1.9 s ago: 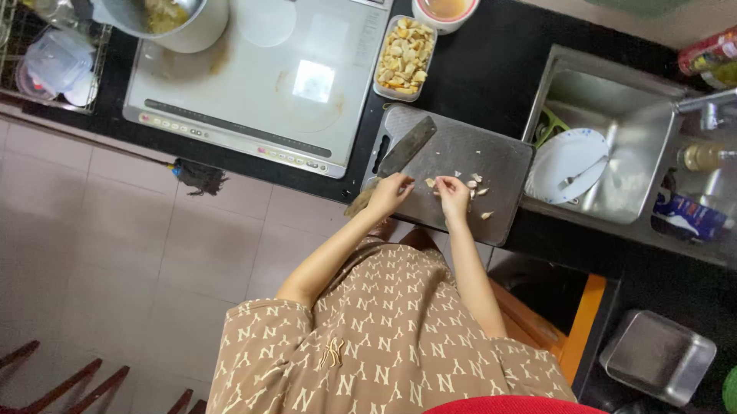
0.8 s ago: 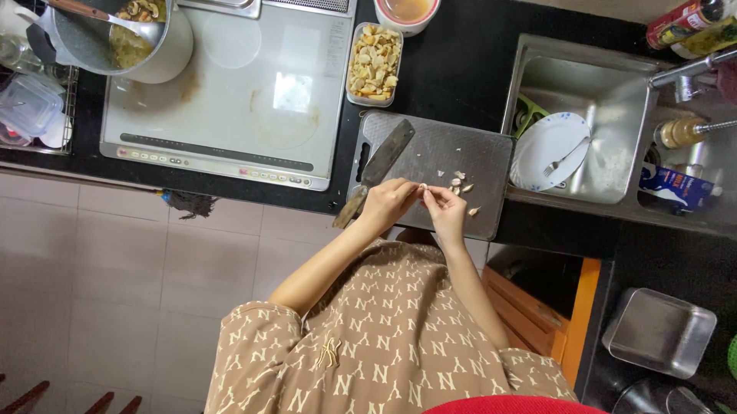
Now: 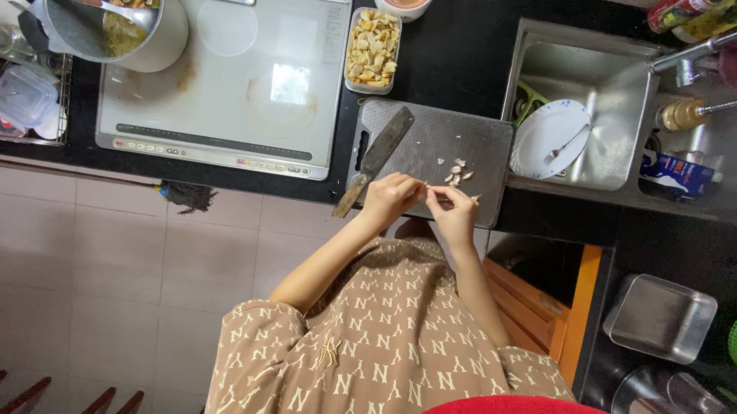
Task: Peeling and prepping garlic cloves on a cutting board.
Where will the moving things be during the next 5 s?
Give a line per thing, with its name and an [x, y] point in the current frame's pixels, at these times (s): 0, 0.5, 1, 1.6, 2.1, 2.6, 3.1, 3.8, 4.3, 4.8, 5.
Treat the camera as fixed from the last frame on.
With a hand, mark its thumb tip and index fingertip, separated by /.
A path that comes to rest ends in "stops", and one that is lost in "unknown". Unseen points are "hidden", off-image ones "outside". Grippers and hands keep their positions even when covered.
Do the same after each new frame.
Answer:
garlic clove: [427, 187] [436, 185] [433, 184] [426, 177] [417, 171] [415, 168] [406, 173] [414, 179] [415, 175] [419, 170] [420, 168]
left hand: [422, 192]/[418, 187] [414, 177]/[417, 176] [423, 185]/[425, 183] [418, 178]/[416, 174] [416, 179]/[412, 173] [406, 169]/[402, 166] [402, 173]/[399, 172] [410, 180]/[406, 178] [413, 178]/[406, 176] [414, 171]/[410, 170] [414, 169]/[411, 166]
right hand: [431, 191]/[432, 187] [440, 188]/[437, 184] [439, 188]/[434, 183] [432, 180]/[426, 174] [424, 172]/[423, 169] [430, 172]/[426, 172] [445, 173]/[444, 174] [527, 173]/[554, 149] [417, 182]/[423, 176] [431, 176]/[431, 174] [429, 183]/[432, 178]

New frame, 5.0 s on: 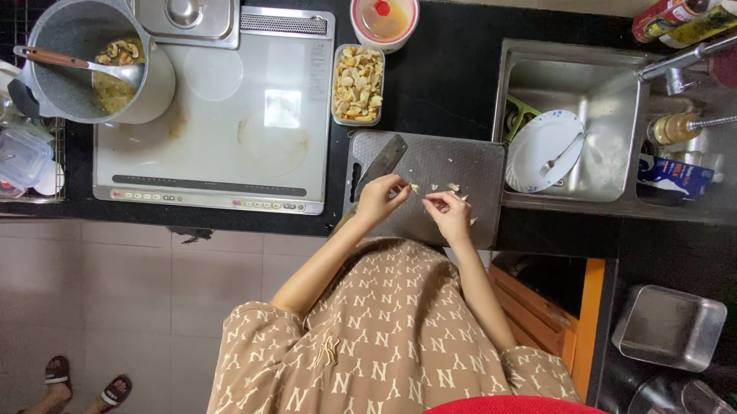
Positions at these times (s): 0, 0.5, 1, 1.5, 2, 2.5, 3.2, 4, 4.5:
right hand: [425, 200]/[428, 195] [428, 201]/[428, 194] [420, 199]/[418, 196] [419, 203]/[422, 201] [470, 185]/[475, 184] [511, 170]/[526, 166] [418, 198]/[417, 187] [421, 188]/[420, 177] [417, 200]/[414, 187]

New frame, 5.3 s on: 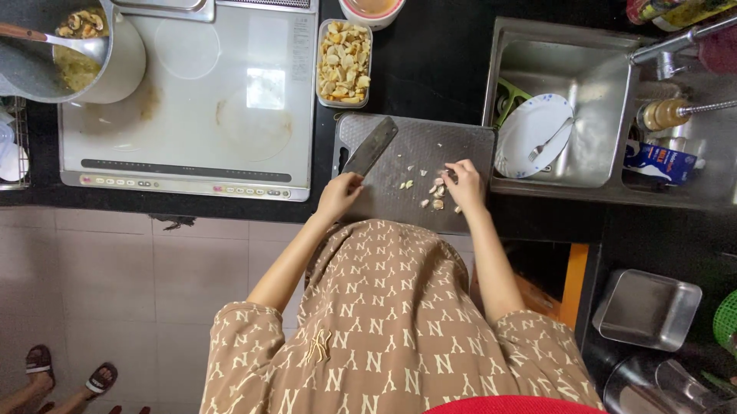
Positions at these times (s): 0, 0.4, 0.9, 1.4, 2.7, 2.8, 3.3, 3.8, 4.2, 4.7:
cleaver with wooden handle: [355, 167] [349, 178] [348, 184] [349, 180] [330, 150] [335, 170] stops
garlic clove: [446, 171] [412, 169] [389, 163] hidden [380, 145] [382, 144] [403, 169] [406, 178] [405, 181] [417, 174]
left hand: [361, 187]/[361, 179] [340, 214]/[329, 198] [344, 205]/[330, 203] [351, 199]/[331, 201] [338, 174]/[328, 163] [352, 172]/[347, 158] [392, 177]/[393, 170] [397, 187]/[393, 182] [398, 186]/[394, 182] [397, 175]/[393, 174]
right hand: [441, 175]/[446, 165] [417, 168]/[420, 165] [391, 172]/[394, 160] [430, 125]/[435, 148] [376, 147]/[376, 142] [380, 147]/[380, 142] [408, 170]/[409, 171] [408, 188]/[407, 179] [409, 186]/[407, 179] [425, 175]/[415, 175]

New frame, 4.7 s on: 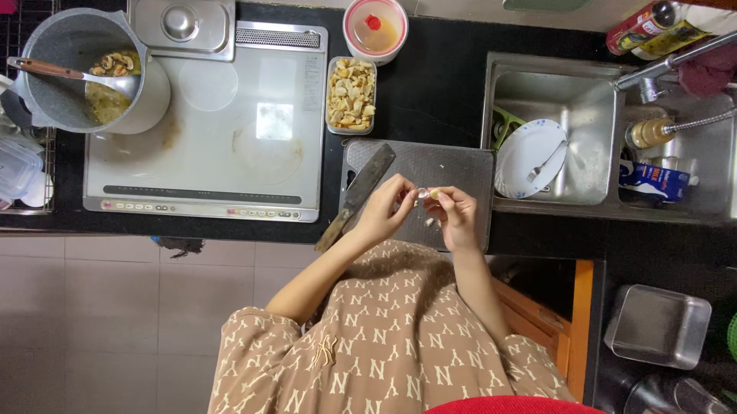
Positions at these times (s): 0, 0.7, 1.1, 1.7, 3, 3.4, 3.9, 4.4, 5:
cleaver with wooden handle: [357, 195] [357, 195] [357, 195] [357, 195] [348, 188] [345, 190] [359, 213] [342, 198] [350, 203]
garlic clove: [433, 193] [421, 189] [422, 183] [400, 193] [386, 184] [386, 184] hidden hidden hidden
garlic clove: hidden hidden hidden hidden [435, 192] [429, 181] [435, 163] [379, 175] hidden
left hand: [415, 194]/[412, 193] [415, 193]/[413, 189] [413, 194]/[410, 188] [399, 194]/[397, 190] [351, 212]/[335, 197] [340, 223]/[323, 210] [349, 232]/[334, 226] [341, 217]/[325, 224] [349, 222]/[332, 221]
right hand: [441, 194]/[431, 194] [425, 192]/[427, 187] [427, 189]/[420, 180] [428, 189]/[422, 189] [493, 161]/[501, 155] [426, 184]/[426, 180] [434, 160]/[437, 158] [378, 176]/[379, 169] [381, 133]/[385, 156]

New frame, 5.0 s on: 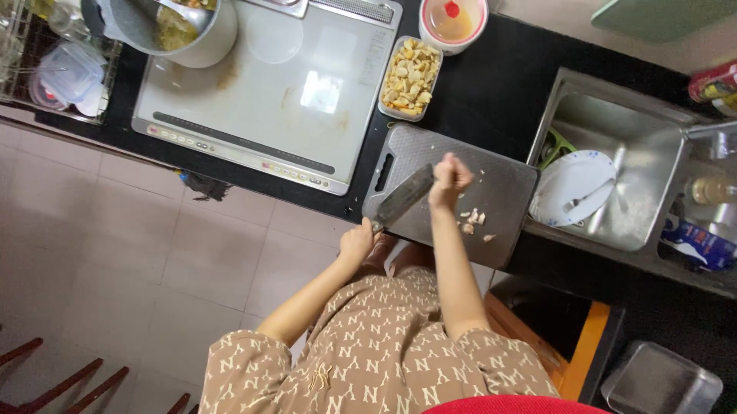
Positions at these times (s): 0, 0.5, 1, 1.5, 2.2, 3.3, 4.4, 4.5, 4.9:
cleaver with wooden handle: [387, 213] [385, 206] [390, 190] [394, 186] [385, 196] [391, 214] [405, 196] stops
garlic clove: hidden hidden [420, 185] [429, 195] [438, 191] hidden [456, 214] [458, 216] [464, 214]
left hand: [382, 232]/[365, 226] [382, 226]/[367, 224] [386, 215]/[372, 207] [418, 205]/[419, 191] [375, 234]/[360, 225] [378, 247]/[366, 235] [454, 220]/[460, 212] [456, 220]/[460, 213] [466, 221]/[467, 218]
right hand: [444, 158]/[441, 181] [463, 147]/[458, 170] [416, 191]/[419, 181] [433, 192]/[438, 189] [437, 192]/[440, 188] [456, 169]/[449, 179] [455, 219]/[456, 211] [460, 223]/[460, 216] [467, 223]/[467, 210]

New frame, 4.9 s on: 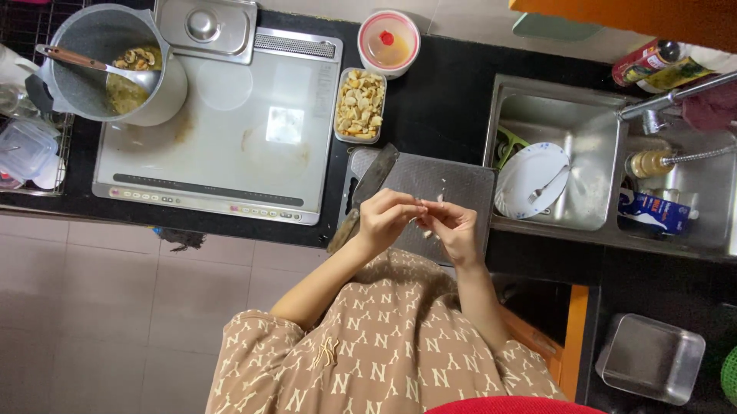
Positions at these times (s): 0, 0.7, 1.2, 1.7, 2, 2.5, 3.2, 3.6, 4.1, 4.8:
garlic clove: [423, 207] [424, 212] [423, 213] [427, 220] [431, 213] [433, 211] [442, 213] [440, 209] [440, 208] [447, 206]
left hand: [420, 210]/[418, 207] [424, 214]/[418, 204] [419, 218]/[416, 212] [426, 228]/[422, 219] [429, 221]/[422, 208] [429, 215]/[422, 210] [433, 215]/[429, 204] [434, 216]/[433, 208] [437, 215]/[434, 205] [439, 213]/[441, 201]
right hand: [426, 215]/[423, 202] [429, 219]/[429, 209] [426, 228]/[426, 212] [434, 233]/[434, 219] [435, 221]/[438, 212] [435, 217]/[438, 207] [447, 220]/[452, 213] [440, 216]/[443, 208] [445, 214]/[447, 207] [452, 212]/[457, 205]

